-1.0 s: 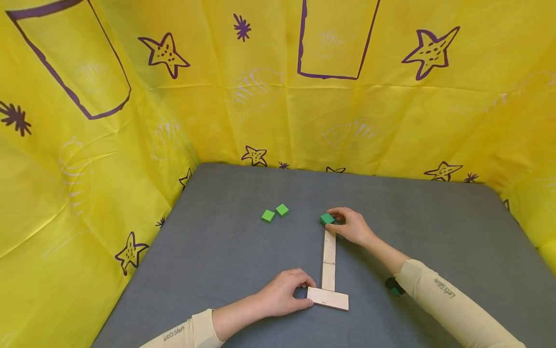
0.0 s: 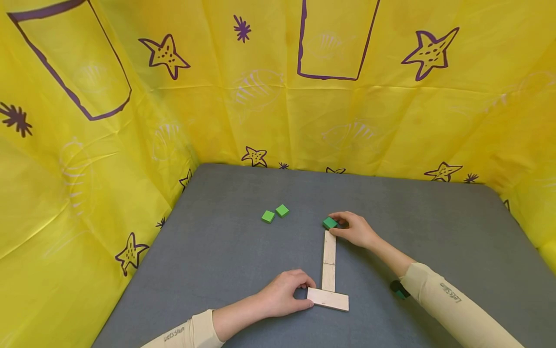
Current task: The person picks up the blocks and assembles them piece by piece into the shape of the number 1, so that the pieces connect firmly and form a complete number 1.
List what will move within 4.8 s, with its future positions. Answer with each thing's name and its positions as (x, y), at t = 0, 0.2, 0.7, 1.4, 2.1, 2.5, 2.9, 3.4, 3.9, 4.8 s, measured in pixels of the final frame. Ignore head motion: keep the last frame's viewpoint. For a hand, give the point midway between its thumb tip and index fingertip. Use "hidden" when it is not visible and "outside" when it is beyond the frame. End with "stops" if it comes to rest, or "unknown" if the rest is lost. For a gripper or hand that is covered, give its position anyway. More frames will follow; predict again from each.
left hand: (312, 301) (312, 301) (312, 301) (312, 301) (312, 301) (313, 297) (314, 281) (304, 245) (292, 222) (271, 202)

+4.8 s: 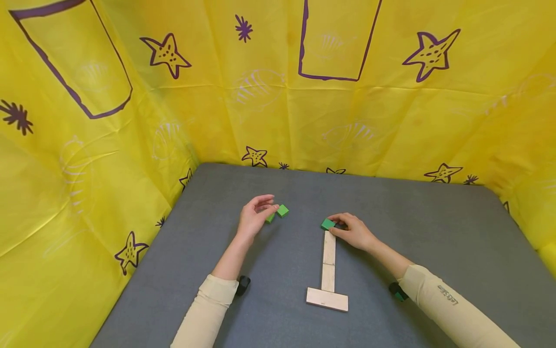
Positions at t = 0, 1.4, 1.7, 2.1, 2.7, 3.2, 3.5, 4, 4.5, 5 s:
light green block: (270, 218) (269, 215) (269, 215) (269, 215) (274, 214) (284, 215) (292, 219) (302, 223) (310, 227) (313, 226)
left hand: (271, 202) (266, 216) (266, 217) (266, 217) (271, 215) (283, 217) (291, 220) (301, 225) (309, 229) (313, 229)

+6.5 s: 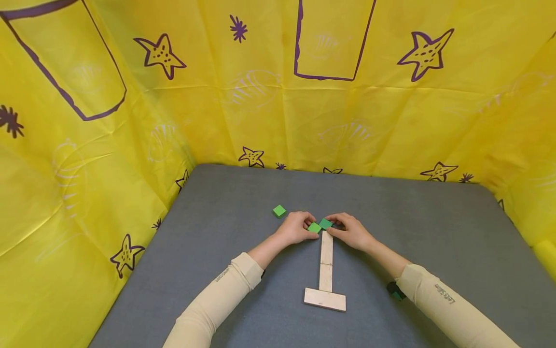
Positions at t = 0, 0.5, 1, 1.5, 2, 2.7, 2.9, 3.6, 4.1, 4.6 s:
left hand: (315, 230) (315, 230) (314, 221) (304, 211) (291, 204) (278, 201) (274, 201) (269, 203) (272, 210) (273, 213)

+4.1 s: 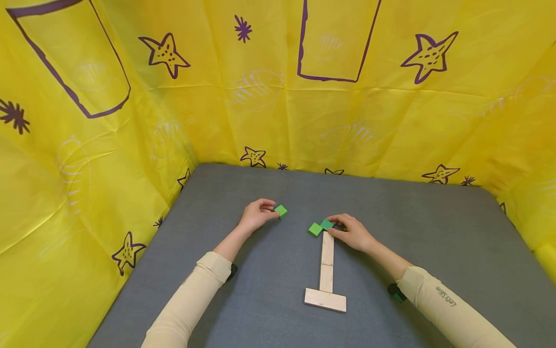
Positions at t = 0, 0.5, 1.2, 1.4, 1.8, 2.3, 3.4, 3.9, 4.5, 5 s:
light green block: (281, 211) (281, 211) (281, 211) (281, 211) (281, 209) (284, 208) (294, 212) (300, 219) (305, 226) (305, 229)
left hand: (274, 210) (275, 213) (276, 214) (276, 214) (276, 212) (279, 212) (288, 215) (295, 223) (300, 230) (300, 234)

